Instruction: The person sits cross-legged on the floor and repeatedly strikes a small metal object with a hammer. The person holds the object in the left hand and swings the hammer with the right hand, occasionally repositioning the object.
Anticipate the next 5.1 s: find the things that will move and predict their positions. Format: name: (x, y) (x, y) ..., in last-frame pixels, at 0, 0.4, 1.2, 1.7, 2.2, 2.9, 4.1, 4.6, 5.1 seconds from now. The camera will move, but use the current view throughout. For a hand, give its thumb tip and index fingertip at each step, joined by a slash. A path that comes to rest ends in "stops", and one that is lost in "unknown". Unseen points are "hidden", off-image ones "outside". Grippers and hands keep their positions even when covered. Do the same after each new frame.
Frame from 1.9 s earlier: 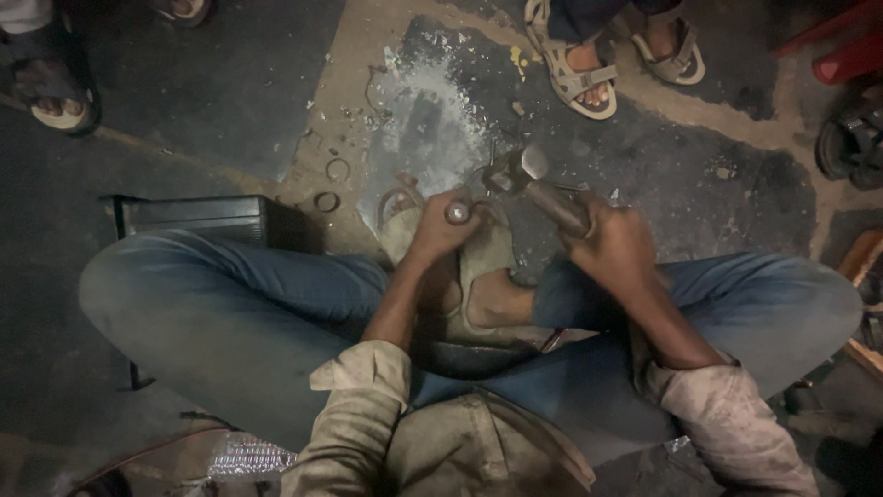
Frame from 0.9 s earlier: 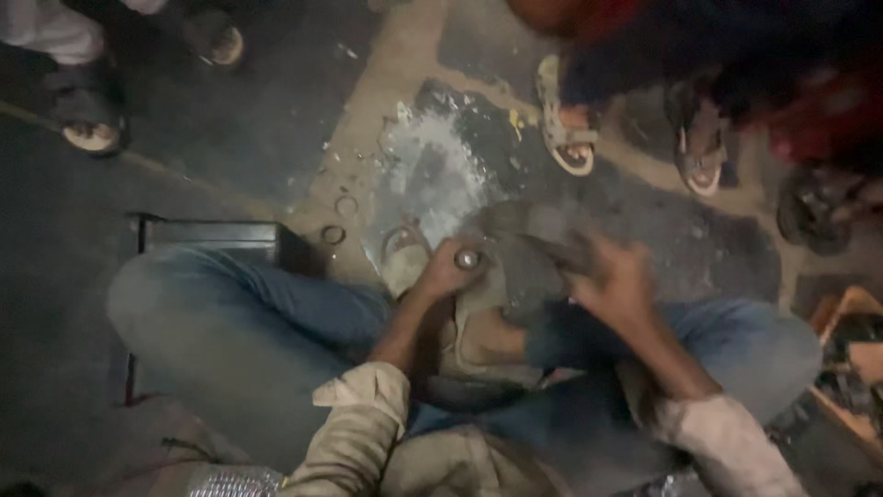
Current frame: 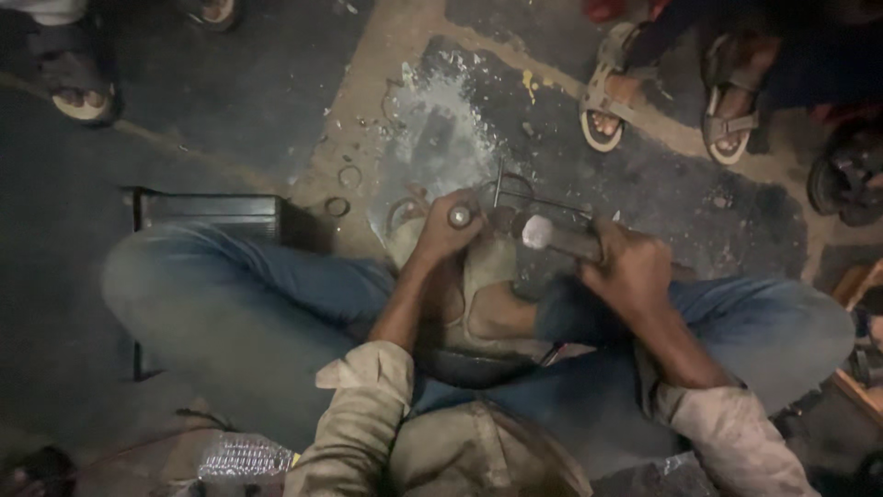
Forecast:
hammer with steel head: (566, 242) (561, 239) (535, 237) (548, 245) (553, 234) (591, 208) (596, 214) (596, 218) (602, 212)
yellow-handled screwdriver: (459, 217) (462, 223) (467, 232) (482, 231) (480, 229) (485, 229) (481, 333) (453, 226) (519, 293)
left hand: (480, 221)/(475, 214) (484, 226)/(475, 217) (492, 237)/(484, 214) (496, 236)/(488, 210) (498, 234)/(489, 209) (504, 229)/(494, 222) (486, 351)/(489, 341) (471, 230)/(465, 212) (520, 312)/(533, 270)
right hand: (583, 261)/(595, 222) (581, 262)/(593, 220) (559, 272)/(566, 228) (586, 274)/(602, 268) (570, 274)/(579, 238) (598, 243)/(609, 212) (610, 237)/(627, 216) (614, 241)/(630, 218) (617, 238)/(632, 217)

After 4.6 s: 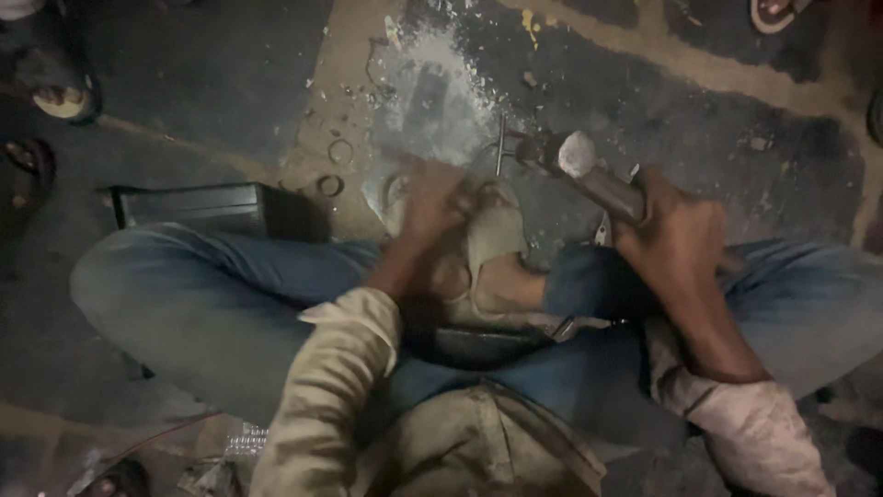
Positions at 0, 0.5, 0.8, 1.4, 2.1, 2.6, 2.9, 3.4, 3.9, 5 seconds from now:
hammer with steel head: (599, 185) (606, 177) (604, 178) (605, 175) (605, 177) (601, 182) (581, 171) (812, 173) (694, 173) (552, 188)
yellow-handled screwdriver: (448, 200) (522, 269) (525, 263) (512, 238) (509, 228) (464, 158) (483, 171) (496, 177) (492, 176) (474, 179)
left hand: (468, 203)/(461, 185) (525, 288)/(536, 244) (526, 280)/(537, 236) (518, 248)/(519, 207) (522, 233)/(517, 210) (491, 166)/(485, 164) (501, 179)/(495, 161) (510, 184)/(510, 161) (508, 184)/(503, 159) (502, 184)/(497, 168)
right hand: (620, 210)/(637, 183) (623, 206)/(640, 181) (622, 203)/(638, 174) (622, 200)/(636, 182) (624, 202)/(635, 188) (604, 208)/(617, 169) (587, 205)/(603, 158) (678, 197)/(719, 151) (638, 186)/(639, 171) (589, 236)/(610, 217)

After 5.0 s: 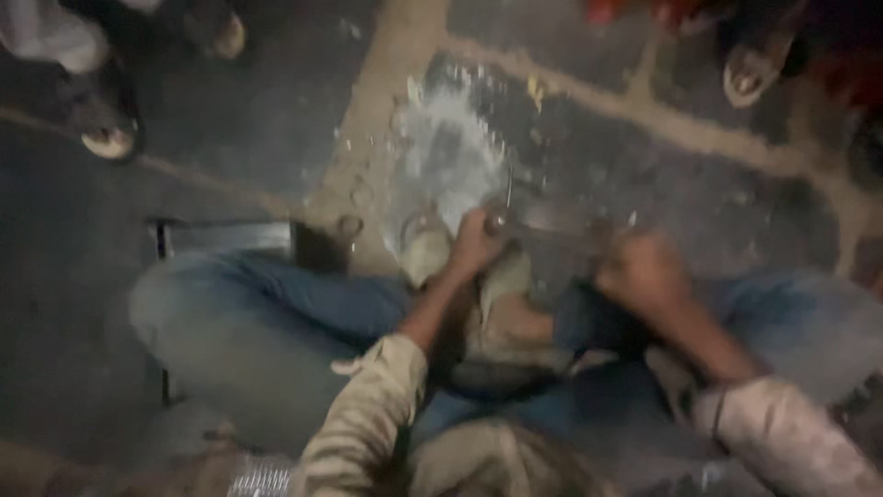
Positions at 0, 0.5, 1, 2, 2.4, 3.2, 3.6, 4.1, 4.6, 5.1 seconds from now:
hammer with steel head: (566, 235) (671, 175) (638, 190) (637, 214) (619, 210) (611, 222) (805, 230) (793, 264) (661, 184) (624, 205)
yellow-handled screwdriver: (493, 225) (543, 294) (548, 278) (512, 237) (511, 224) (504, 225) (504, 228) (505, 231) (537, 270) (542, 272)
left hand: (518, 230)/(513, 216) (558, 307)/(562, 287) (554, 293)/(553, 272) (531, 244)/(523, 226) (532, 232)/(527, 213) (521, 231)/(511, 217) (520, 238)/(513, 225) (520, 243)/(511, 228) (538, 282)/(540, 246) (545, 283)/(548, 255)
right hand: (601, 279)/(619, 262) (649, 217)/(666, 210) (639, 229)/(649, 196) (635, 245)/(651, 197) (644, 253)/(647, 204) (610, 257)/(616, 233) (672, 234)/(671, 230) (643, 262)/(660, 251) (639, 234)/(652, 233) (629, 248)/(636, 214)

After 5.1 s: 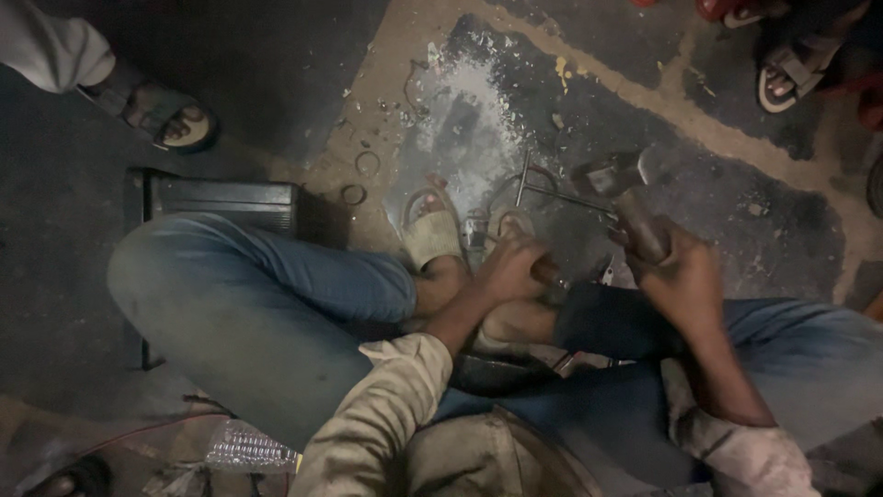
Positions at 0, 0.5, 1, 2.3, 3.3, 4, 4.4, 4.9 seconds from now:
hammer with steel head: (633, 214) (646, 214) (805, 247) (737, 192) (665, 219) (662, 221) (650, 222) (651, 226)
yellow-handled screwdriver: (539, 271) (528, 242) (519, 217) (543, 250) (541, 295) (543, 292) (541, 286) (544, 281)
left hand: (541, 282)/(548, 253) (539, 248)/(533, 218) (527, 224)/(524, 203) (550, 255)/(543, 241) (536, 301)/(540, 288) (536, 299)/(542, 280) (540, 296)/(550, 273) (536, 286)/(545, 265)
right hand: (632, 259)/(643, 225) (645, 256)/(659, 230) (682, 259)/(687, 261) (703, 236)/(723, 218) (657, 253)/(684, 223) (664, 248)/(679, 222) (656, 248)/(672, 223) (658, 251)/(672, 231)

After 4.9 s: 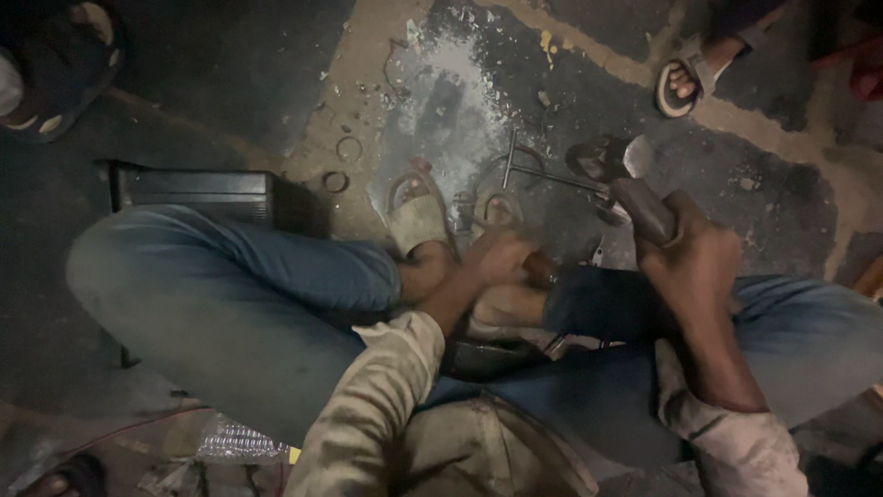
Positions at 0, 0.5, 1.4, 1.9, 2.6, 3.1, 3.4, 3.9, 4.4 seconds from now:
hammer with steel head: (637, 203) (631, 204) (620, 219) (596, 220) (593, 220) (594, 221) (598, 219) (603, 217) (646, 222)
yellow-handled screwdriver: (533, 264) (471, 315) (409, 163) (404, 183) (409, 180) (406, 187) (416, 174) (428, 124) (484, 168)
left hand: (524, 269)/(533, 247) (462, 321)/(468, 311) (437, 189)/(438, 183) (440, 195)/(441, 193) (446, 200)/(442, 185) (439, 212)/(440, 199) (450, 187)/(443, 171) (461, 116)/(445, 128) (508, 168)/(494, 161)
right hand: (645, 229)/(659, 208) (639, 227)/(657, 213) (639, 245)/(651, 220) (630, 247)/(637, 222) (613, 246)/(632, 220) (623, 252)/(631, 216) (621, 250)/(634, 214) (620, 242)/(639, 218) (611, 231)/(647, 211)

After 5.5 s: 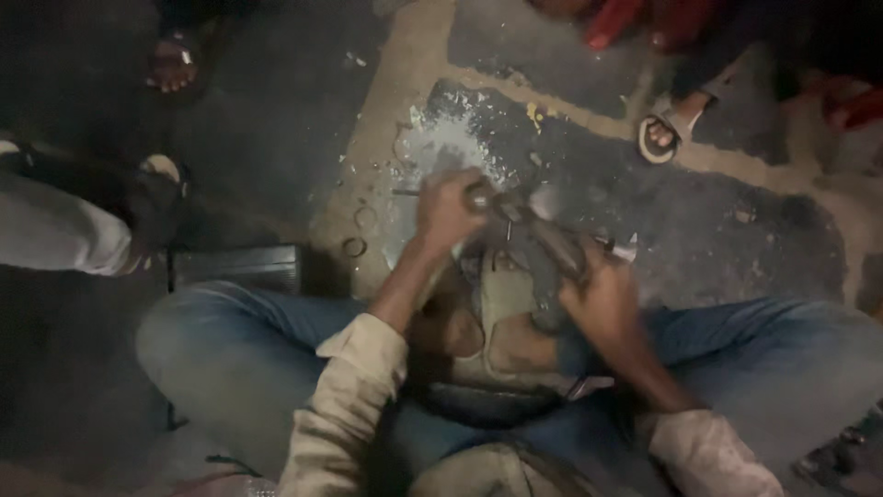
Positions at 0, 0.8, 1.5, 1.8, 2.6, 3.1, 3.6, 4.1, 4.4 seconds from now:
hammer with steel head: (549, 240) (612, 244) (596, 301) (598, 299) (557, 277) (550, 289) (563, 283) stops
yellow-handled screwdriver: (475, 199) (483, 202) (473, 254) (478, 255) (487, 266) (477, 251) (479, 252) stops
left hand: (493, 208)/(487, 178) (507, 196)/(489, 197) (478, 243)/(485, 253) (483, 246)/(486, 256) (508, 266)/(501, 260) (502, 256)/(494, 250) (500, 250)/(492, 248) (505, 253)/(494, 254) (506, 256)/(495, 256)
right hand: (578, 295)/(597, 253) (583, 290)/(589, 274) (577, 299)/(587, 305) (578, 300)/(589, 305) (556, 310)/(575, 283) (552, 320)/(571, 303) stops

